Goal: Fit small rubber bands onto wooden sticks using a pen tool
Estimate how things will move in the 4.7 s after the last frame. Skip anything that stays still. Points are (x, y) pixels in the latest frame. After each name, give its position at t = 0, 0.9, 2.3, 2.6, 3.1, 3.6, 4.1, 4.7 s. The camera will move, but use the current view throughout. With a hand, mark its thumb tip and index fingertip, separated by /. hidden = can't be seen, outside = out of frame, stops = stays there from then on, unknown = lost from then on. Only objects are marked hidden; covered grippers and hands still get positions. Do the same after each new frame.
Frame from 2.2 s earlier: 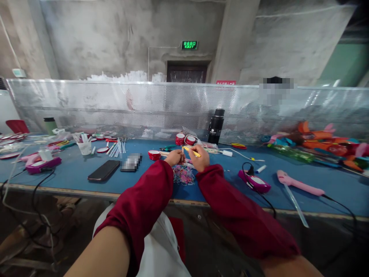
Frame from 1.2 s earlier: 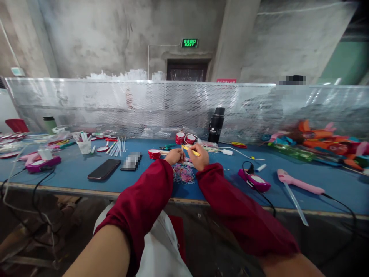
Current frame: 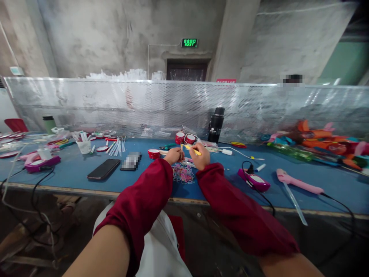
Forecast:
left hand: (183, 152)/(185, 155) (183, 153)/(185, 156) (185, 147)/(188, 150) (184, 148)/(187, 150) (182, 145)/(185, 146) (186, 147)/(189, 149) stops

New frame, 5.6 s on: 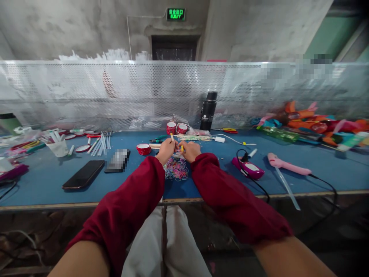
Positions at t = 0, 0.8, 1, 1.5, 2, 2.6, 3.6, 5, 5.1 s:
yellow pen tool: (182, 148) (180, 148) (182, 145) (185, 140) (188, 140) (182, 142) (184, 150) hidden hidden
short wooden stick: (172, 138) (168, 139) (167, 139) (165, 138) (161, 138) (160, 137) (166, 136) (170, 139) (170, 139)
left hand: (174, 143)/(177, 144) (172, 144)/(175, 145) (174, 143)/(174, 145) (173, 141)/(172, 144) (170, 140)/(170, 142) (169, 139)/(169, 141) (171, 142)/(172, 140) (173, 146)/(175, 146) (173, 146)/(175, 146)
right hand: (181, 151)/(179, 146) (181, 151)/(178, 148) (180, 148)/(179, 144) (180, 139)/(178, 137) (185, 138)/(186, 140) (181, 142)/(179, 140) (189, 147)/(188, 145) (182, 157)/(183, 155) (182, 157)/(183, 154)

